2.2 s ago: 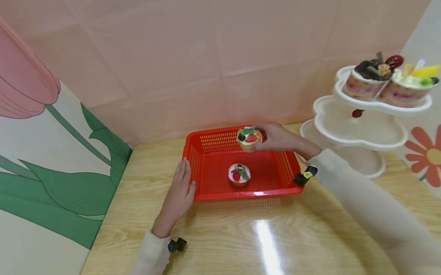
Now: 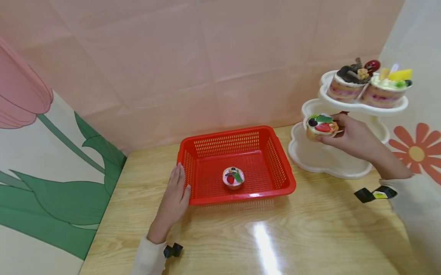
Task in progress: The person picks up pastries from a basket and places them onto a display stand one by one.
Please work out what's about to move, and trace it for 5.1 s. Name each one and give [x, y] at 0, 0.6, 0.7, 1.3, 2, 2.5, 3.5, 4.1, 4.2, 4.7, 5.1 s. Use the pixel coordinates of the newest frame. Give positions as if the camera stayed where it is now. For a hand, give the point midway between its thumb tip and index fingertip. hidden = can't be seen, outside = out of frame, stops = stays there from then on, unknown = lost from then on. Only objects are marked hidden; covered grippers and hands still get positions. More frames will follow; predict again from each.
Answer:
white-frosted fruit cupcake: [321, 128] [329, 123] [329, 123] [328, 123] [326, 123] stops
right hand: [331, 132] [336, 121] [336, 121] [335, 122] [336, 124] [341, 128] [308, 144] [279, 156] [275, 158] [260, 162] [249, 152]

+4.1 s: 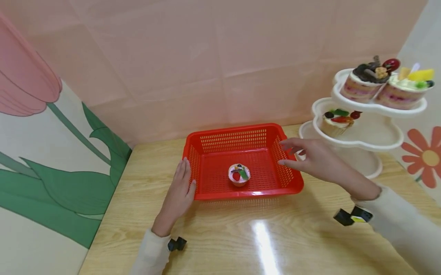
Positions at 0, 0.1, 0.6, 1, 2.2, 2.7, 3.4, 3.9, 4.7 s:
right hand: [288, 155] [283, 157] [268, 160] [257, 150] [243, 145] [242, 157] [247, 169] [246, 172] [245, 174]

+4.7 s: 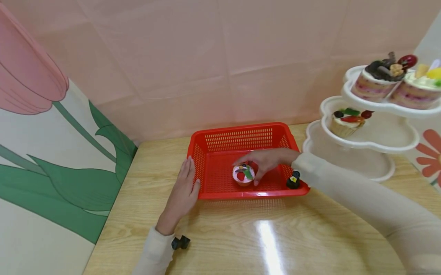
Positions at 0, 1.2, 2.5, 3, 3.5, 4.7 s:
pink-frosted fruit cupcake: [243, 175] [242, 170] [239, 163] [242, 155] [248, 146] [280, 150]
right hand: [250, 174] [249, 173] [246, 166] [249, 158] [254, 148] [287, 151]

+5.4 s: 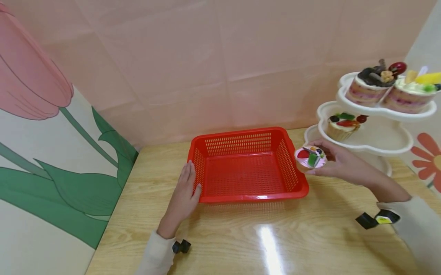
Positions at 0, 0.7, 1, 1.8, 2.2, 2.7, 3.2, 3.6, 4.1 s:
pink-frosted fruit cupcake: [311, 160] [345, 166] [353, 164] [376, 151] [384, 144] [387, 134] [384, 132] [381, 132] [380, 133]
right hand: [316, 160] [353, 165] [360, 164] [384, 151] [391, 140] [395, 130] [395, 128] [391, 127] [391, 127]

